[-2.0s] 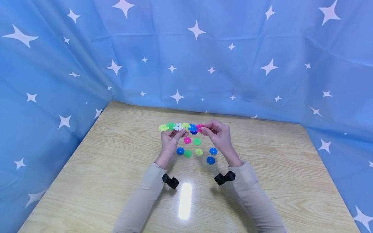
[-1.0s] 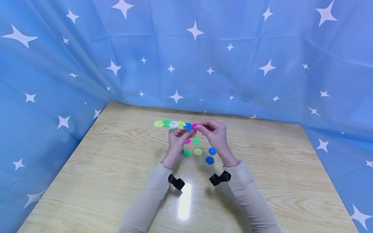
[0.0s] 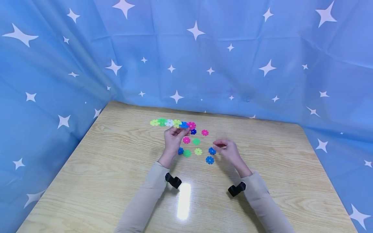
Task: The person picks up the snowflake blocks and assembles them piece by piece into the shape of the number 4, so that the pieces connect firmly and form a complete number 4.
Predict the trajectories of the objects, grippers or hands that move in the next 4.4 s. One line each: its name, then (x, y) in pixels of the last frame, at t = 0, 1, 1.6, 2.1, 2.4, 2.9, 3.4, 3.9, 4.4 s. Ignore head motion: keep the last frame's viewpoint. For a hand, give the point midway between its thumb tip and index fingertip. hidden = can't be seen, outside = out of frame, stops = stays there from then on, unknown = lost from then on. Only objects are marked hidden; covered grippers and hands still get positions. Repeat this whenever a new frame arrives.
blue snowflake block: (212, 151) (212, 151) (209, 142) (203, 132) (200, 131) (198, 130) (199, 131) stops
left hand: (193, 129) (192, 130) (192, 130) (191, 133) (193, 131) (193, 132) (192, 134) (193, 133) (191, 137)
right hand: (218, 145) (218, 152) (216, 141) (210, 132) (207, 130) (206, 130) (206, 130) stops

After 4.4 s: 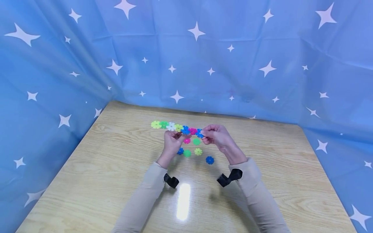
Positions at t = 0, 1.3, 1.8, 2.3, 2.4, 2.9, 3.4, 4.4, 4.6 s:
multicolored snowflake block assembly: (178, 128) (185, 117) (189, 114) (188, 115) (189, 115) (199, 113) (200, 113) (197, 113) (196, 112)
blue snowflake block: (200, 133) (196, 132) (199, 131) (197, 133) (197, 134) (196, 131) (195, 131) (186, 128) (186, 128)
left hand: (191, 137) (194, 127) (199, 130) (199, 132) (198, 132) (198, 131) (197, 131) (189, 129) (189, 129)
right hand: (206, 133) (203, 133) (205, 132) (203, 134) (203, 135) (202, 134) (201, 134) (214, 161) (216, 162)

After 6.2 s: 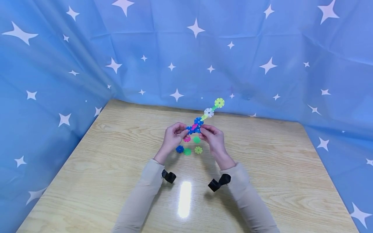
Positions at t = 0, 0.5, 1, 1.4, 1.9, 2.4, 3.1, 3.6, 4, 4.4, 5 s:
multicolored snowflake block assembly: (204, 117) (203, 117) (202, 115) (201, 116) (201, 118) (200, 119) (200, 114) stops
blue snowflake block: (190, 130) (189, 130) (188, 129) (188, 130) (188, 131) (186, 131) (185, 127) stops
blue snowflake block: (198, 129) (196, 129) (195, 129) (195, 129) (196, 130) (195, 130) (194, 128) stops
yellow snowflake block: (198, 150) (198, 150) (198, 150) (198, 150) (198, 150) (198, 150) (198, 150) (198, 150) (198, 151) (198, 143) (200, 126)
left hand: (193, 131) (192, 130) (191, 130) (191, 131) (191, 132) (190, 132) (189, 127) (187, 125) stops
right hand: (205, 127) (204, 128) (202, 129) (202, 131) (202, 132) (200, 132) (201, 130) (202, 149) (203, 152) (204, 143) (207, 126)

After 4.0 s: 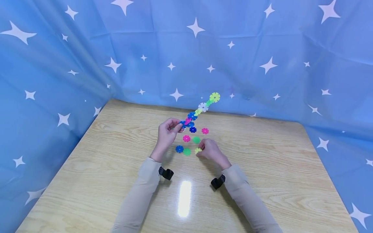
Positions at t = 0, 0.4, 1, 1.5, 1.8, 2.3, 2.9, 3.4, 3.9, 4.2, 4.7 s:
multicolored snowflake block assembly: (198, 112) (198, 112) (200, 114) (201, 116) (200, 118) (201, 118) (200, 119) (200, 113) (200, 113) (198, 113) (190, 109)
blue snowflake block: (182, 124) (182, 124) (183, 125) (184, 126) (184, 128) (184, 128) (183, 129) (183, 124) (182, 123) (180, 123) (172, 121)
blue snowflake block: (191, 124) (190, 125) (191, 126) (192, 128) (191, 129) (191, 129) (190, 131) (191, 126) (190, 125) (188, 126) (180, 122)
yellow snowflake block: (198, 151) (197, 143) (200, 126) (198, 127) (197, 129) (198, 130) (196, 130) (197, 125) (196, 123) (195, 122) (187, 121)
left hand: (186, 124) (186, 124) (187, 125) (187, 126) (188, 127) (188, 128) (187, 128) (187, 124) (196, 127) (197, 126) (190, 124)
right hand: (203, 152) (204, 143) (206, 126) (205, 126) (205, 128) (205, 129) (204, 130) (204, 124) (204, 122) (203, 123) (202, 127)

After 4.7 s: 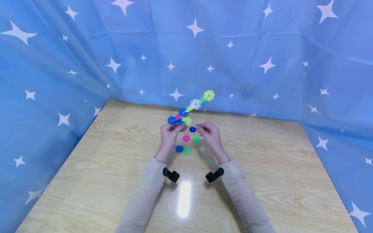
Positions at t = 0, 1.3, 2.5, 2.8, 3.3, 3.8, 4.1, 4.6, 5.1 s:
multicolored snowflake block assembly: (189, 109) (185, 106) (190, 111) (191, 114) (188, 110) (191, 111) (190, 107) (190, 107) (181, 103)
yellow snowflake block: (187, 121) (183, 119) (187, 122) (187, 124) (186, 121) (190, 123) (190, 120) (189, 120) (181, 116)
green snowflake block: (196, 139) (200, 137) (193, 123) (193, 125) (193, 123) (197, 122) (198, 121) (197, 120) (188, 117)
right hand: (201, 126) (204, 135) (200, 122) (200, 123) (200, 123) (202, 121) (204, 121) (201, 122) (195, 128)

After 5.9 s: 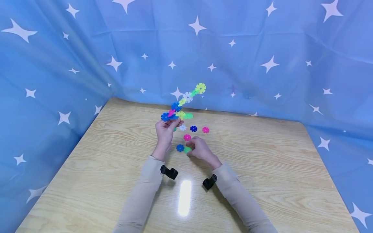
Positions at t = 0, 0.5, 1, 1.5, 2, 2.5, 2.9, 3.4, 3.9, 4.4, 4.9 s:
multicolored snowflake block assembly: (182, 102) (184, 104) (185, 104) (184, 105) (187, 107) (188, 107) (188, 106) (191, 108) (190, 106) (190, 106) (184, 103)
yellow snowflake block: (181, 115) (183, 117) (183, 117) (183, 117) (185, 118) (186, 119) (186, 119) (187, 120) (188, 119) (186, 119) (181, 117)
green snowflake block: (189, 116) (190, 118) (191, 118) (191, 118) (193, 120) (194, 121) (193, 121) (194, 122) (195, 121) (194, 120) (189, 119)
green snowflake block: (187, 150) (188, 150) (190, 149) (194, 140) (203, 122) (203, 120) (201, 120) (201, 122) (203, 119) (201, 119) (197, 119)
left hand: (184, 118) (185, 119) (187, 120) (187, 120) (189, 122) (190, 122) (190, 122) (190, 123) (192, 122) (201, 123) (198, 121)
right hand: (190, 150) (192, 151) (193, 150) (200, 140) (210, 122) (210, 119) (209, 120) (208, 121) (209, 120) (208, 119) (206, 117)

